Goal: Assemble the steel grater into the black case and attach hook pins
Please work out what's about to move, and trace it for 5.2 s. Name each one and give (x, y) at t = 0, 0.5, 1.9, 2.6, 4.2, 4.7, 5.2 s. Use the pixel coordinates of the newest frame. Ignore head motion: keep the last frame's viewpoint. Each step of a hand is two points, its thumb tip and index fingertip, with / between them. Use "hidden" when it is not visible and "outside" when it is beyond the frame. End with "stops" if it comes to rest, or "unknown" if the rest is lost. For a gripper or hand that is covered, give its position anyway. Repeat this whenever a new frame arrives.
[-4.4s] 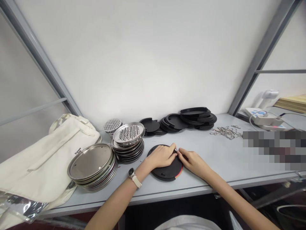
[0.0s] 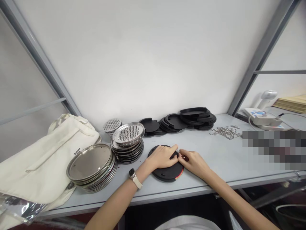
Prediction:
round black grater case with red edge: (166, 164) (166, 164) (165, 163) (165, 163) (164, 157) (161, 156) (163, 158)
left hand: (177, 156)/(176, 153) (177, 156)/(176, 151) (176, 155)/(175, 148) (176, 155)/(180, 145) (172, 155)/(170, 151) (175, 158)/(170, 154) (173, 154)/(170, 151)
right hand: (179, 155)/(183, 161) (180, 156)/(183, 161) (179, 153)/(180, 158) (179, 153)/(181, 159) (179, 155)/(175, 156) unknown

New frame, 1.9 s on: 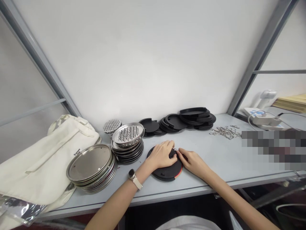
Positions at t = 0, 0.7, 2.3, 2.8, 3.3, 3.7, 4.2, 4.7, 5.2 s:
round black grater case with red edge: (164, 163) (165, 163) (164, 158) (161, 156) (163, 159) stops
left hand: (176, 155)/(174, 148) (176, 155)/(180, 145) (172, 155)/(170, 151) (175, 159)/(170, 154) (173, 154)/(170, 151) (173, 152)/(170, 150) (173, 152)/(171, 150) (174, 153)/(172, 150) (174, 152)/(174, 151)

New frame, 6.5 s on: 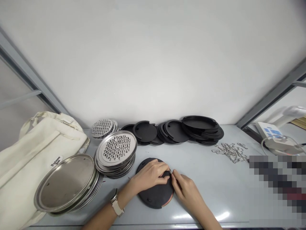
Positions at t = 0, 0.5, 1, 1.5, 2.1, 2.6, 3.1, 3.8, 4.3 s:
left hand: (169, 176)/(168, 175) (168, 177)/(168, 175) (168, 177)/(166, 176) (169, 179)/(169, 176) (167, 170)/(167, 170) (166, 172)/(165, 171) (169, 173)/(172, 168) (169, 172)/(174, 167) (168, 172)/(175, 165)
right hand: (173, 177)/(170, 178) (173, 178)/(171, 178) (173, 178)/(172, 180) (173, 178)/(173, 182) (177, 179)/(178, 185) (174, 174)/(174, 179) (173, 175)/(172, 178) stops

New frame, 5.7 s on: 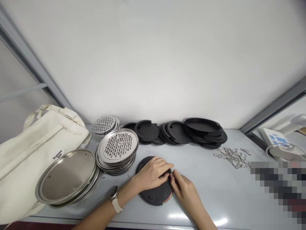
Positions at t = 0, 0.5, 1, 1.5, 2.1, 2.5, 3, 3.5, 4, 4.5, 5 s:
left hand: (168, 173)/(175, 168) (168, 174)/(172, 170) (168, 174)/(173, 172) (169, 174)/(174, 171) (169, 174)/(171, 173) (168, 174)/(171, 173) (169, 174)/(172, 175) (168, 175)/(173, 174) (169, 175)/(172, 174) (168, 174)/(173, 171) (169, 174)/(173, 169)

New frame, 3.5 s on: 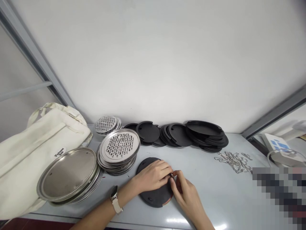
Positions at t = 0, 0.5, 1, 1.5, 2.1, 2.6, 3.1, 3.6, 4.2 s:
right hand: (172, 180)/(173, 180) (172, 179)/(173, 179) (173, 179)/(173, 181) (173, 180)/(173, 182) (173, 180)/(173, 184) (174, 180)/(176, 186) (173, 179)/(172, 180) (174, 179)/(171, 179) (173, 177)/(169, 174)

